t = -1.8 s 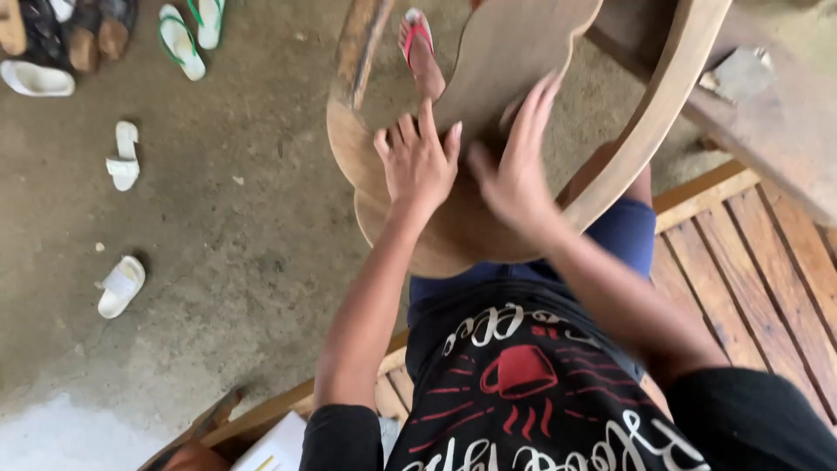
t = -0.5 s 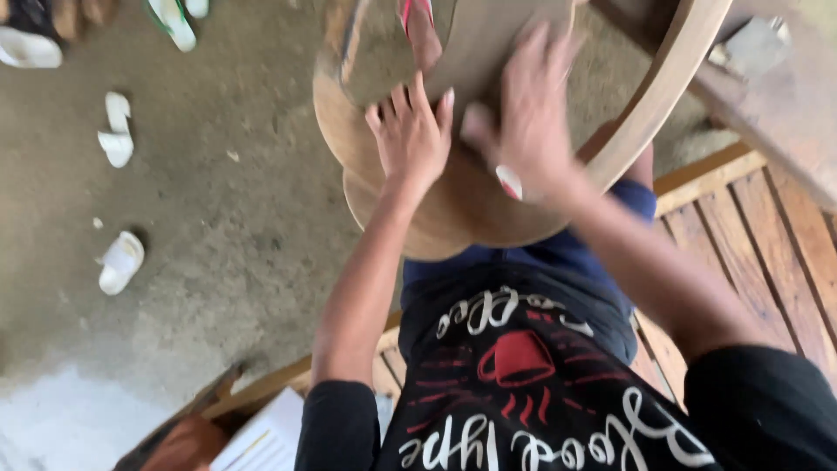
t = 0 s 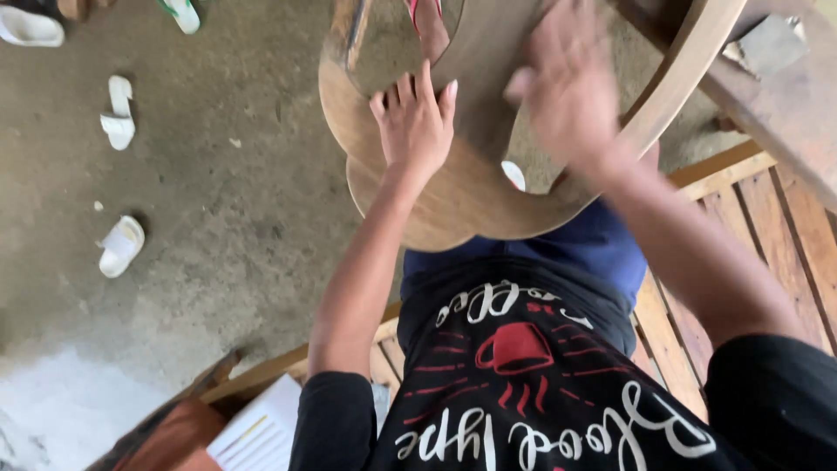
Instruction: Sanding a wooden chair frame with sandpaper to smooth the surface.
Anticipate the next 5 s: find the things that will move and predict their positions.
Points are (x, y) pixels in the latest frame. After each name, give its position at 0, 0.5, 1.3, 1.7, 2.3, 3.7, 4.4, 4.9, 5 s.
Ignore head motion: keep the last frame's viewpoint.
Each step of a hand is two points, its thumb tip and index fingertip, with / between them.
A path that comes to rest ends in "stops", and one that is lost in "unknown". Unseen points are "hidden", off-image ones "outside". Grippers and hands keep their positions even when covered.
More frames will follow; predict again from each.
reddish-brown sandpaper: (549, 46) (549, 52) (544, 39) (507, 86) (540, 46) outside (519, 101) (490, 146) (517, 116)
right hand: (516, 76)/(548, 20) (530, 90)/(541, 38) (516, 77)/(533, 34) (485, 123)/(533, 49) (519, 38)/(557, 17) outside (525, 105)/(509, 87) (502, 169)/(483, 136) (517, 133)/(505, 110)

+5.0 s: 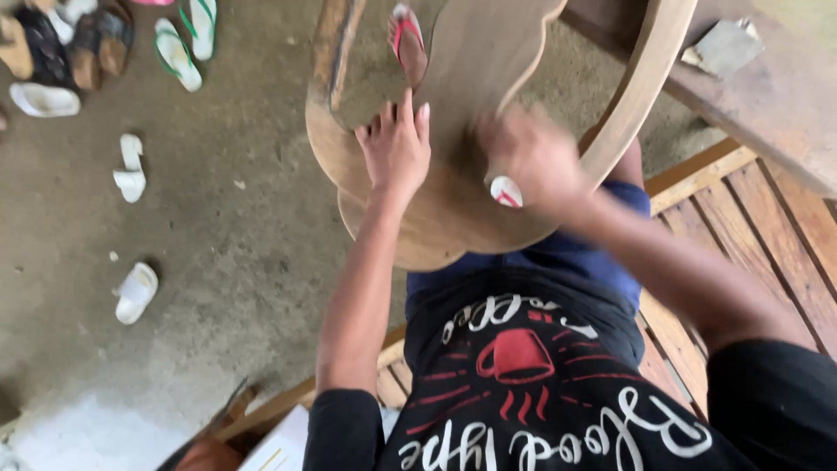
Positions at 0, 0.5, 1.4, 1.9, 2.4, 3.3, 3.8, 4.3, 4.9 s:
reddish-brown sandpaper: (493, 135) (519, 82) (470, 169) (470, 169) (472, 165) (522, 57) (540, 13) (527, 36) outside
wooden chair frame: (464, 94) (467, 97) (469, 87) (473, 64) (474, 46) (472, 82) (463, 90) (459, 95) (467, 91)
left hand: (424, 111)/(410, 91) (423, 112)/(410, 92) (412, 116)/(410, 90) (408, 117)/(405, 93) (404, 117)/(402, 93) (414, 125)/(411, 94) (392, 135)/(398, 114) (398, 142)/(393, 119) (399, 138)/(395, 118)
right hand: (496, 150)/(481, 131) (524, 99)/(504, 68) (472, 177)/(452, 162) (472, 178)/(456, 159) (463, 184)/(457, 151) (515, 80)/(522, 27) (526, 32)/outside (530, 35)/(515, 20) (540, 2)/outside

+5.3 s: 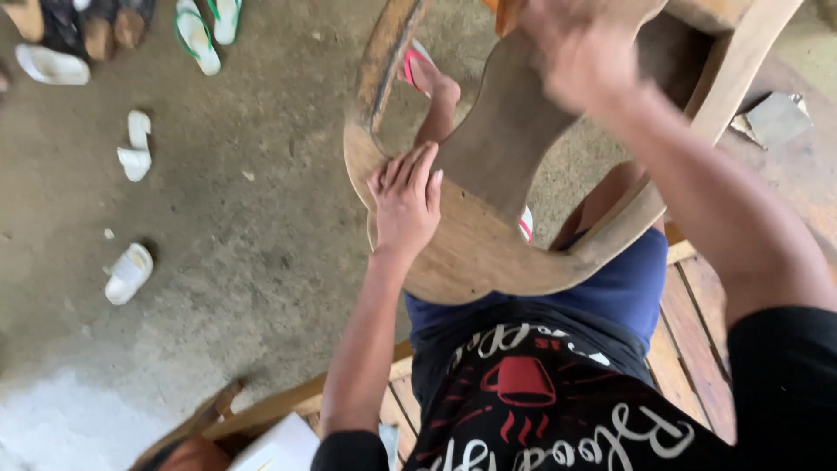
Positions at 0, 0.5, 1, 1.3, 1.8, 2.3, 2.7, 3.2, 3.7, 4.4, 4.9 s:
reddish-brown sandpaper: (547, 24) (465, 168) (472, 143) (443, 186) (451, 196) (475, 216) (563, 80) (501, 163) (599, 108) (542, 222) (585, 124)
wooden chair frame: (513, 124) (521, 115) (522, 108) (516, 122) (515, 128) (509, 133) stops
left hand: (438, 169)/(436, 145) (397, 173)/(377, 153) (382, 186)/(348, 162) (382, 185)/(349, 160) (384, 186)/(351, 162) (388, 185)/(352, 161) (394, 187)/(358, 163) (391, 188)/(362, 165) (397, 191)/(363, 171) (520, 240)/(517, 230) (438, 229)/(419, 210)
right hand: (524, 76)/(509, 31) (498, 148)/(466, 112) (475, 178)/(442, 150) (457, 175)/(437, 152) (473, 184)/(445, 160) (496, 202)/(470, 166) (557, 108)/(536, 94) (516, 166)/(497, 155) (606, 97)/(614, 107) (557, 213)/(570, 179) (580, 146)/(564, 124)

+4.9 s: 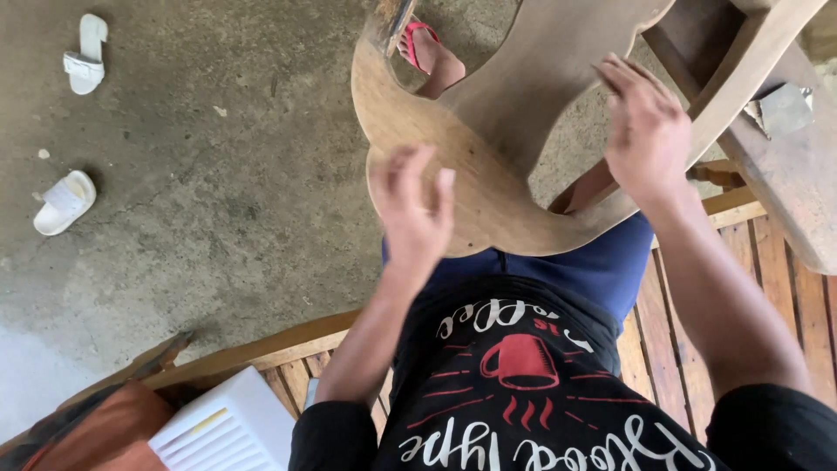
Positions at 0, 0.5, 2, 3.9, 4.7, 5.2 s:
reddish-brown sandpaper: (620, 81) (537, 146) (575, 107) (502, 84) (466, 126) (533, 99)
left hand: (452, 171)/(436, 146) (399, 162)/(367, 142) stops
right hand: (610, 105)/(599, 79) (556, 159)/(522, 137) (570, 143)/(548, 121) (513, 101)/(493, 62) (488, 134)/(461, 91) (530, 113)/(515, 90)

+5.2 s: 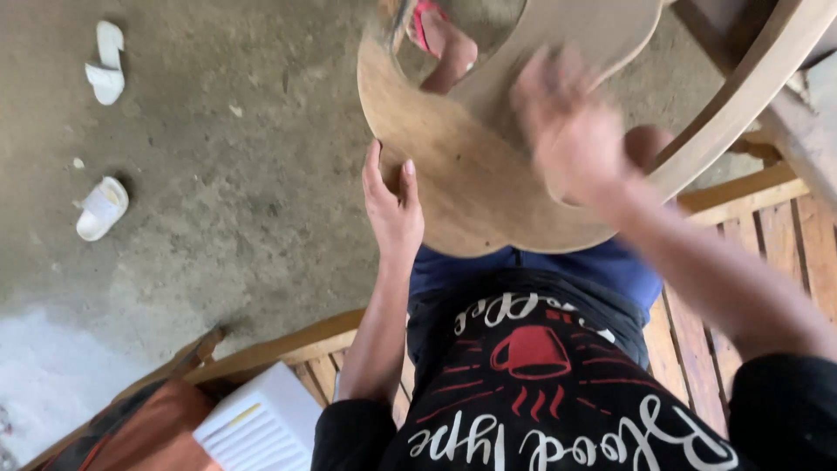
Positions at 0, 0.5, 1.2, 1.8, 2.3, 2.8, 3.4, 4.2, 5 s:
reddish-brown sandpaper: (543, 86) (475, 149) (518, 129) (529, 57) outside outside outside (557, 93) outside
wooden chair frame: (543, 72) (538, 76) (546, 65) (547, 69) (538, 66) (546, 68) (544, 62) (545, 51) (545, 58)
right hand: (541, 102)/(523, 78) (488, 166)/(465, 135) (538, 137)/(515, 97) (572, 52)/outside (581, 39)/outside outside (602, 34)/outside (656, 21)/outside (618, 41)/(600, 14)

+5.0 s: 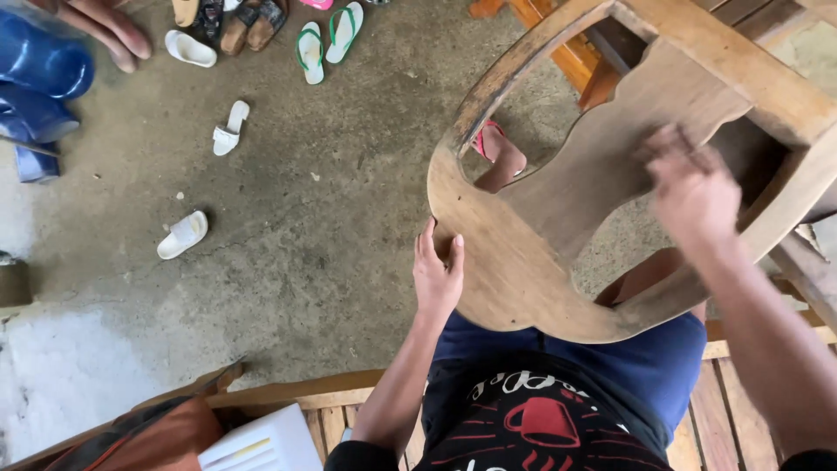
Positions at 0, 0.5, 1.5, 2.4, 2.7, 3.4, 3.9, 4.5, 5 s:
reddish-brown sandpaper: (670, 152) (579, 235) (685, 153) (683, 175) (690, 181) (596, 232) (675, 154) (691, 197) (643, 231)
left hand: (458, 239)/(432, 219) (458, 244)/(431, 226) (461, 238)/(433, 217) (459, 240)/(434, 220) (459, 240)/(433, 219) (460, 238)/(433, 218) (461, 239)/(434, 217) (547, 242)/(538, 209) (629, 234)/(632, 240)
right hand: (642, 180)/(629, 159) (592, 243)/(577, 206) (662, 186)/(661, 143) (655, 205)/(646, 175) (667, 193)/(672, 165) (605, 234)/(590, 208) (671, 160)/(673, 161) (709, 184)/(700, 184) (654, 228)/(659, 217)

